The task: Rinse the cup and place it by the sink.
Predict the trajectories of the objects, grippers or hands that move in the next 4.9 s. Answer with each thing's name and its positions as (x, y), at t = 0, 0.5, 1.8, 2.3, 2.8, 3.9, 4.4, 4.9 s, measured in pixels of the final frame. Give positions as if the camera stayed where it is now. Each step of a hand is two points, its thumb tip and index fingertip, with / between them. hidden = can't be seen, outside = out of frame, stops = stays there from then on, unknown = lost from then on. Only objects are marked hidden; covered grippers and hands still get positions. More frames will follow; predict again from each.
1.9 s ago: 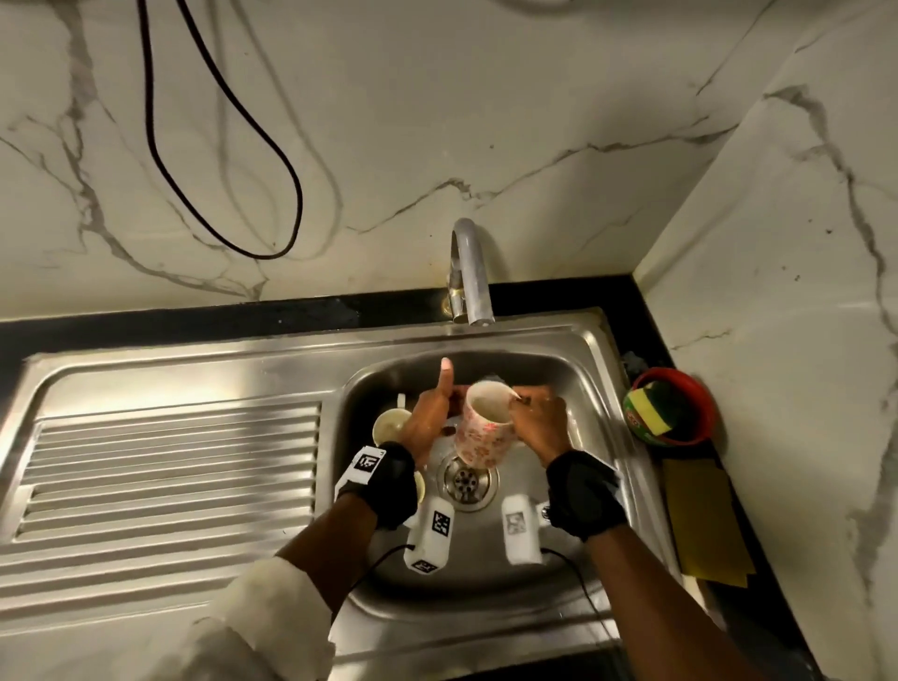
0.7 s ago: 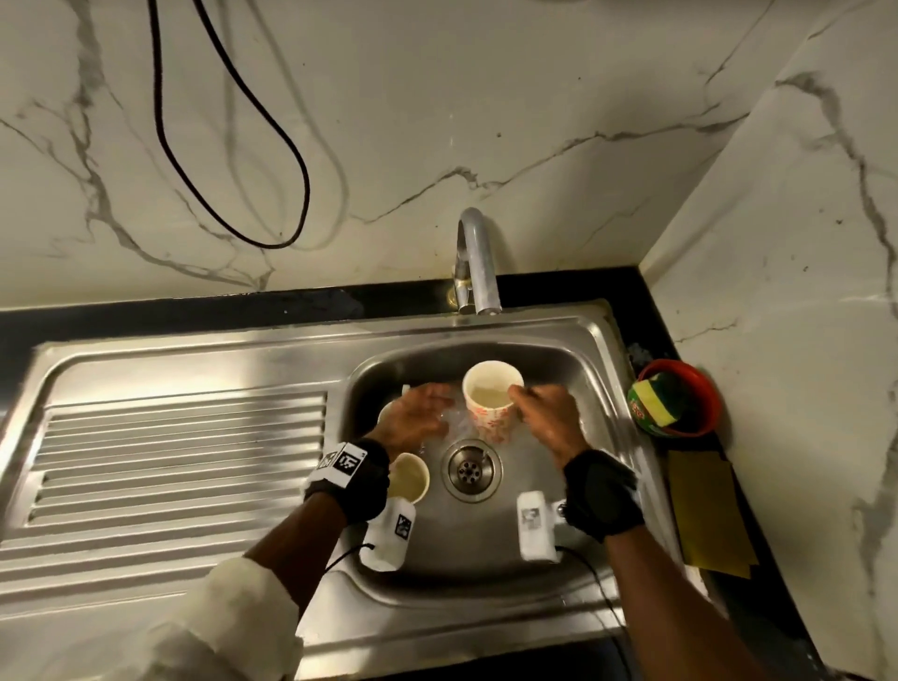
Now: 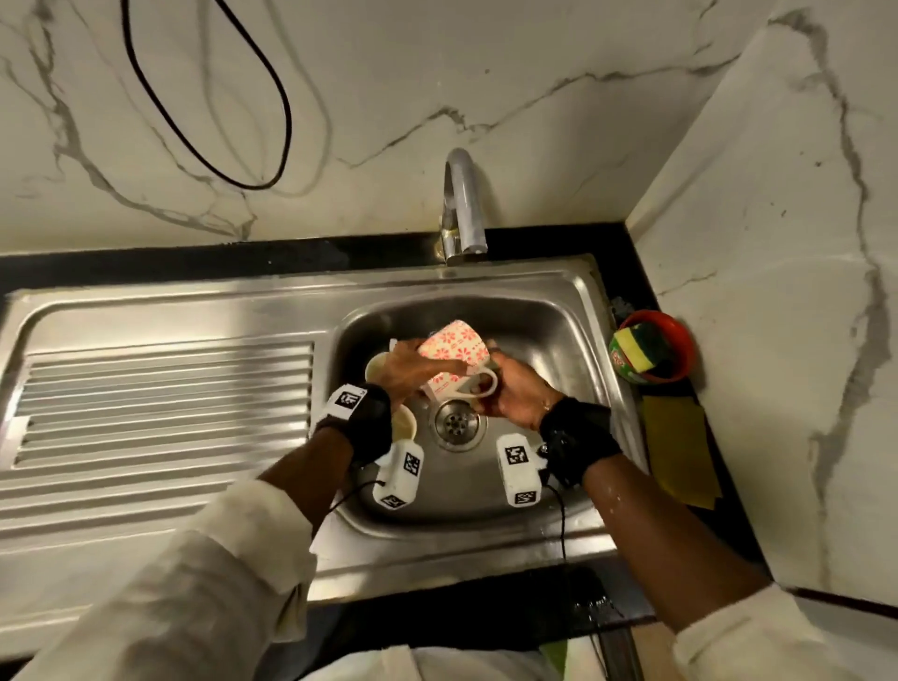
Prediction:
cream mug with red flowers: (453, 359) (448, 380) (448, 398) (421, 378) (187, 384) (66, 372) stops
left hand: (475, 365)/(441, 352) (461, 390)/(425, 351) (479, 376)/(453, 381) (446, 354)/(423, 374) (179, 335)/(181, 354) outside (157, 321)/(171, 328) (365, 356)/(361, 369)
right hand: (483, 347)/(465, 367) (487, 378)/(494, 389) (478, 365)/(471, 404) (454, 339)/(453, 371) (206, 388)/(199, 368) (92, 390)/(106, 377) (193, 334)/(204, 341) (391, 422)/(417, 420)

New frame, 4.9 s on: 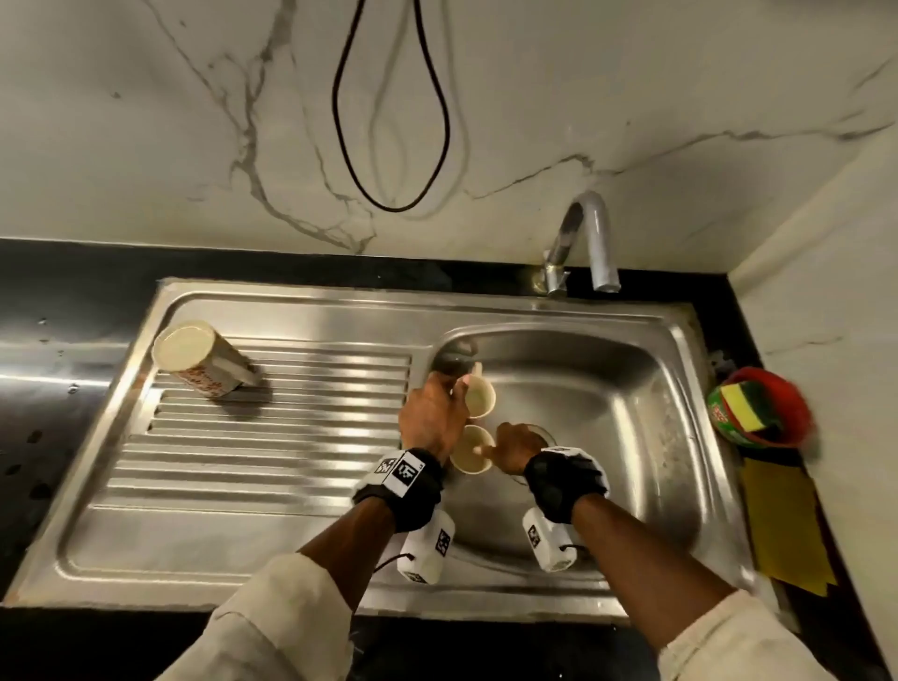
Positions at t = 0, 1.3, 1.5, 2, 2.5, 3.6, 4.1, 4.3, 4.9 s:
cream mug with red flowers: (471, 449) (555, 389) (570, 363) (572, 340) (559, 346) (564, 359) (566, 351) (543, 346) (537, 390)
left hand: (470, 376)/(459, 388) (554, 393)/(537, 406) (567, 320)/(541, 347) (574, 278)/(554, 272) (549, 290)/(548, 306) (558, 296)/(557, 327) (550, 285)/(551, 329) (515, 296)/(530, 340) (523, 329)/(515, 350)
right hand: (476, 444)/(498, 446) (570, 396)/(576, 404) (590, 360)/(588, 377) (599, 319)/(578, 354) (583, 332)/(574, 352) (576, 374)/(569, 373) (571, 371)/(555, 367) (569, 364)/(551, 356) (562, 368)/(554, 377)

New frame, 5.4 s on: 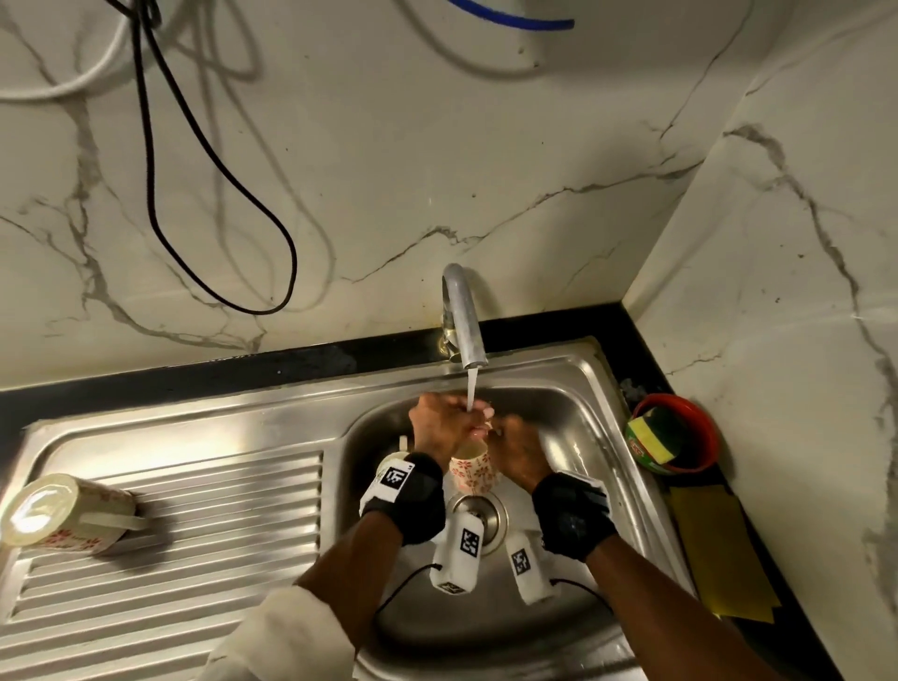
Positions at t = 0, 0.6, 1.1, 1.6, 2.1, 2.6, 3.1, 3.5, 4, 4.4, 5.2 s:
cream mug with red flowers: (473, 462) (464, 448) (474, 433) (481, 425) (452, 427) (452, 430) (463, 428) (467, 445) (458, 438) (468, 421) (457, 429)
left hand: (486, 413)/(480, 409) (430, 393)/(430, 407) (455, 406)/(458, 409) (505, 430)/(486, 415) (426, 380)/(464, 413) (447, 393)/(459, 414) (428, 390)/(447, 414) (444, 391)/(457, 415) (427, 391)/(460, 418) (453, 382)/(459, 405) (428, 418)/(451, 429)
right hand: (481, 429)/(476, 440) (485, 426)/(474, 416) (497, 413)/(490, 399) (508, 409)/(497, 422) (484, 403)/(476, 411) (465, 413)/(468, 432) (481, 420)/(478, 429) (484, 426)/(481, 437) (479, 419)/(474, 430) (497, 431)/(489, 438) (482, 424)/(473, 431)

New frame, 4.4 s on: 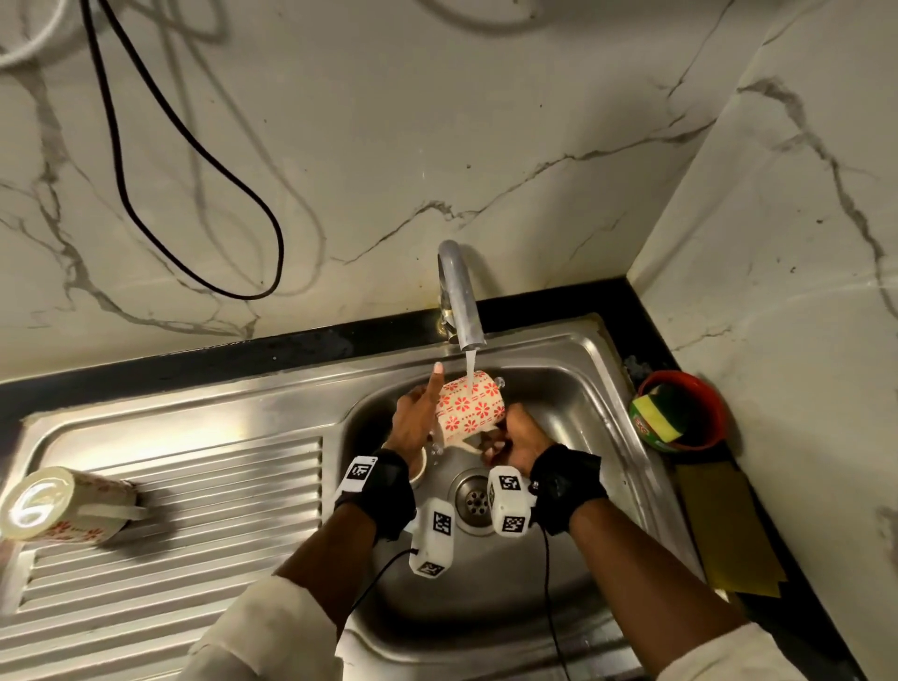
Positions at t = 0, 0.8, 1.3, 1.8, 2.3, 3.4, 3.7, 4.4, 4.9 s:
cream mug with red flowers: (469, 404) (458, 413) (470, 408) (465, 405) (464, 425) (440, 440) (376, 436) (160, 492) (168, 476)
left hand: (451, 366)/(459, 389) (428, 403)/(452, 413) (443, 371)/(445, 387) (450, 355)/(452, 336) (443, 367)/(453, 397) (447, 414)/(427, 427) (388, 444)/(383, 432) (172, 447)/(156, 486) (194, 459)/(159, 473)
right hand: (498, 413)/(491, 421) (483, 408)/(474, 414) (486, 405)/(483, 414) (477, 394)/(479, 410) (502, 421)/(493, 432) (472, 405)/(465, 440) (391, 409)/(397, 423) (207, 493)/(215, 495) (207, 483)/(218, 481)

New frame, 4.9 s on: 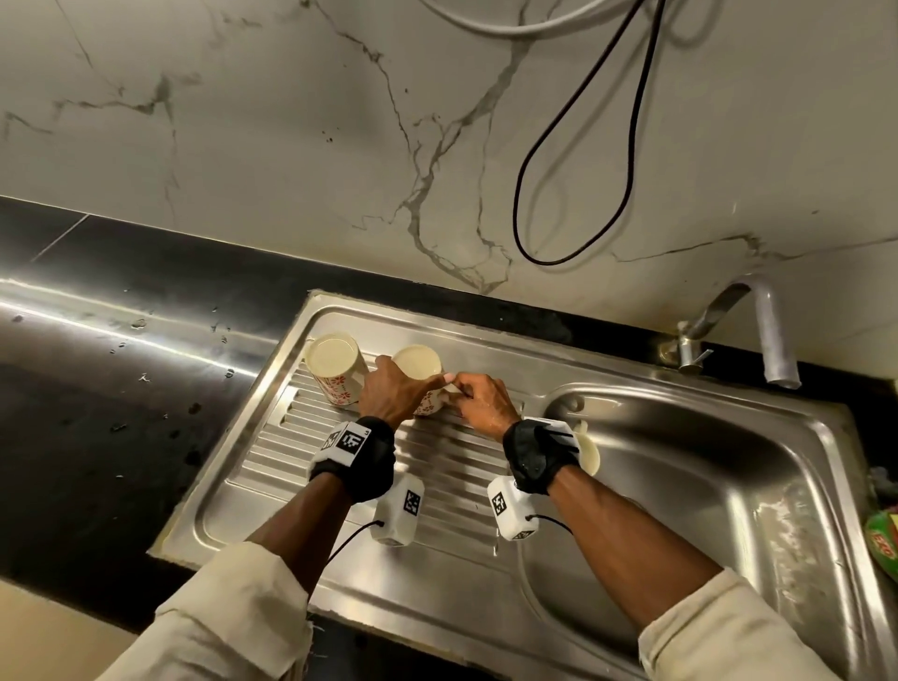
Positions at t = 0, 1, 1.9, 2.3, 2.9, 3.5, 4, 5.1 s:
cream mug with red flowers: (585, 452) (581, 457) (634, 461) (694, 424) (678, 429) (676, 434) (673, 452) (661, 435)
chrome faucet handle: (690, 355) (690, 355) (690, 355) (704, 345) (714, 354) stops
left hand: (457, 373)/(402, 372) (589, 443)/(579, 442) (650, 435)/(621, 439) (717, 367)/(694, 339) (688, 364)/(682, 356) (678, 372)/(651, 408) (713, 375)/(684, 403) (643, 401)/(635, 426)
right hand: (443, 397)/(449, 399) (585, 446)/(576, 412) (661, 471)/(663, 482) (732, 421)/(722, 443) (714, 418)/(704, 444) (708, 433)/(706, 447) (709, 443)/(709, 456) (694, 457)/(671, 450)

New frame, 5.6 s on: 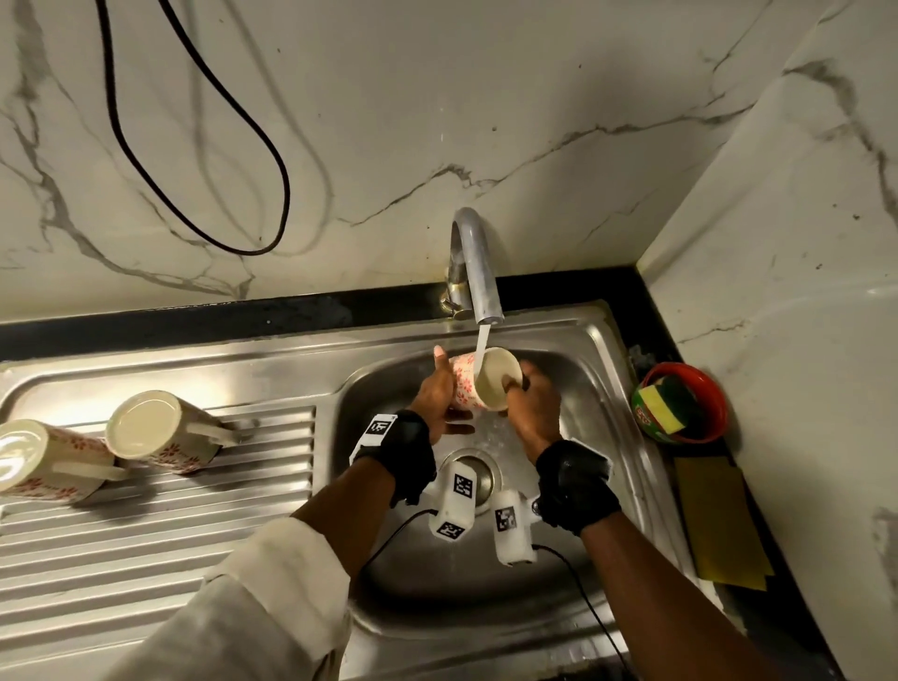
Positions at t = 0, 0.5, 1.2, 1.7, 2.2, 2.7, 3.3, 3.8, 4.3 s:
cream mug with red flowers: (484, 381) (448, 431) (471, 400) (469, 395) (470, 399) (466, 431) (438, 455) (440, 452) (310, 463)
left hand: (443, 349)/(470, 377) (407, 350)/(415, 386) (458, 324)/(480, 373) (444, 334)/(461, 379) (458, 298)/(464, 298) (507, 412)/(469, 408) (459, 422)/(422, 425) (460, 422)/(415, 438) (332, 464)/(280, 455)
right hand: (506, 378)/(505, 368) (469, 402)/(461, 402) (495, 386)/(488, 379) (503, 390)/(489, 388) (492, 394)/(483, 397) (501, 440)/(496, 441) (452, 424)/(445, 445) (478, 468)/(451, 473) (336, 443)/(332, 451)

